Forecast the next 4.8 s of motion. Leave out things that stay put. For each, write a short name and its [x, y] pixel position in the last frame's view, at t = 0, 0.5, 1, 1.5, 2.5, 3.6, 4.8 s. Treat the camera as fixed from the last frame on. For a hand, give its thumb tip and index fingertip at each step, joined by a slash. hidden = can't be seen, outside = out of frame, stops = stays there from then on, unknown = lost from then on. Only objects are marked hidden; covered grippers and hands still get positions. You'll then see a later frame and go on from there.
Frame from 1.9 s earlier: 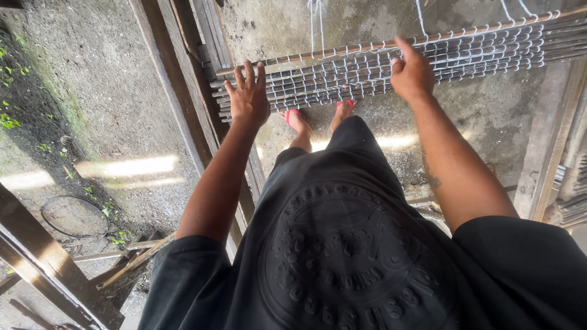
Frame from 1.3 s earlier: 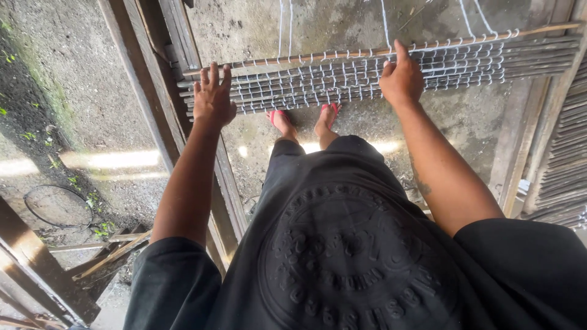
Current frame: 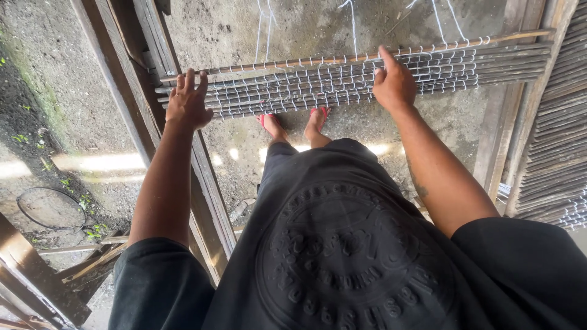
right hand: [381, 71]/[384, 46] [407, 64]/[417, 42] [415, 66]/[419, 47] [426, 65]/[431, 39] [421, 67]/[421, 43] [461, 59]/[471, 36] [483, 64]/[485, 37]

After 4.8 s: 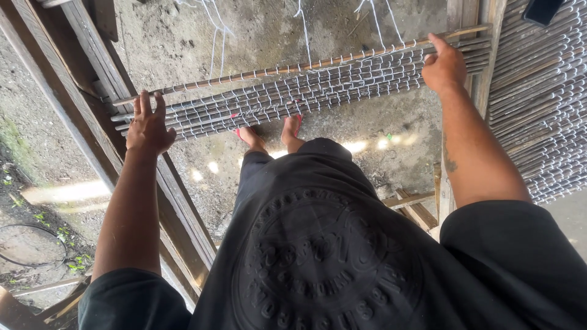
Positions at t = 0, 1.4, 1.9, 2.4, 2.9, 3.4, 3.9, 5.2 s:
light brown stick with white strings: [303, 67] [305, 70] [285, 70] stops
gray-brown stick with white strings: hidden hidden hidden hidden outside outside outside [295, 50]
left hand: [172, 132]/[157, 91] [166, 115]/[156, 93] [268, 176]/[266, 169] [262, 182]/[260, 175] [194, 135]/[197, 127] [101, 14]/outside [114, 32]/[109, 27] [146, 97]/[142, 83]
right hand: [433, 60]/[432, 34] [424, 39]/[425, 18] [342, 9]/[345, 1] [302, 18]/[316, 25] [210, 34]/[219, 36] [230, 53]/[224, 49] [274, 63]/[269, 58] [179, 93]/[168, 72]

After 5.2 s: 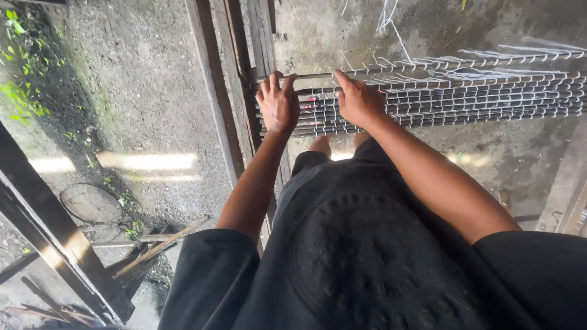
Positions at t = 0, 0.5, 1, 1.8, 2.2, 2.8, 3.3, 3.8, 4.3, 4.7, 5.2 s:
left hand: [290, 92]/[293, 79] [287, 101]/[294, 73] [289, 103]/[294, 73] [293, 103]/[295, 73] [293, 103]/[296, 73] [292, 105]/[296, 73] [292, 103]/[296, 73] [289, 106]/[296, 73] stops
right hand: [342, 95]/[335, 73] [347, 83]/[346, 68] [337, 89]/[327, 68] [355, 78]/[357, 58] [364, 79]/[365, 60] [367, 85]/[363, 64] [371, 79]/[363, 59] [368, 81]/[362, 58] [380, 84]/[373, 64] [391, 81]/[384, 63] [394, 76]/[389, 57]

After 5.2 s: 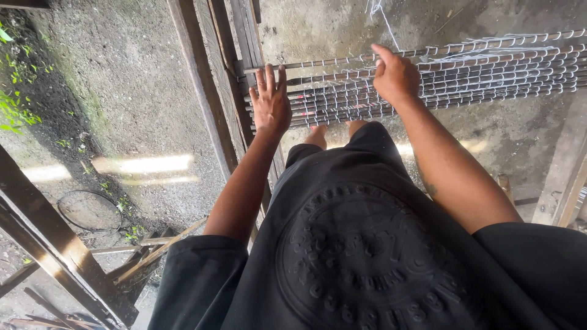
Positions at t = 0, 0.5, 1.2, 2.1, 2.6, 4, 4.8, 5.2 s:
gray-brown stick with white strings: [427, 51] [429, 52] [431, 54] [430, 53] [431, 54] [429, 54] [447, 53] [445, 55]
right hand: [381, 63]/[375, 44] [372, 76]/[360, 54] [406, 71]/[398, 50] [409, 64]/[404, 40] [436, 67]/[442, 44] [447, 65]/[457, 42] [444, 68]/[432, 48] [466, 62]/[466, 40]

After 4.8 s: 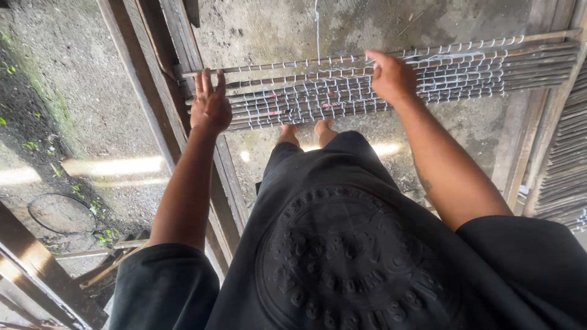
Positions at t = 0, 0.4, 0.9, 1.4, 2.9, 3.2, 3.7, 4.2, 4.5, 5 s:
right hand: [379, 70]/[368, 50] [402, 64]/[402, 43] [408, 72]/[402, 49] [395, 71]/[385, 50] [429, 62]/[429, 40] [418, 67]/[408, 50] [411, 64]/[402, 46] [434, 61]/[435, 39] [438, 63]/[436, 41] [452, 66]/[449, 44]

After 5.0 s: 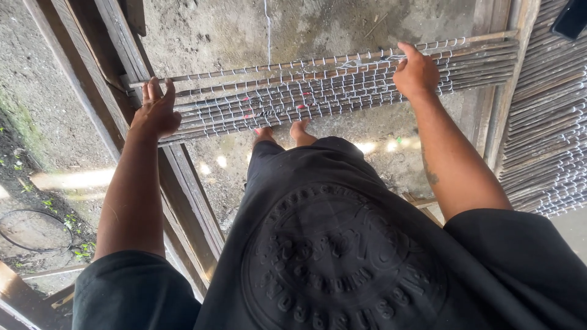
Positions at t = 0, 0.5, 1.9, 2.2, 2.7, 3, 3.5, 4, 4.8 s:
right hand: [406, 66]/[402, 44] [397, 63]/[391, 43] [423, 57]/[420, 35] [414, 60]/[408, 40] [426, 59]/[426, 34] [431, 62]/[425, 38] [456, 57]/[458, 32] [469, 64]/[473, 35] [466, 69]/[469, 33]

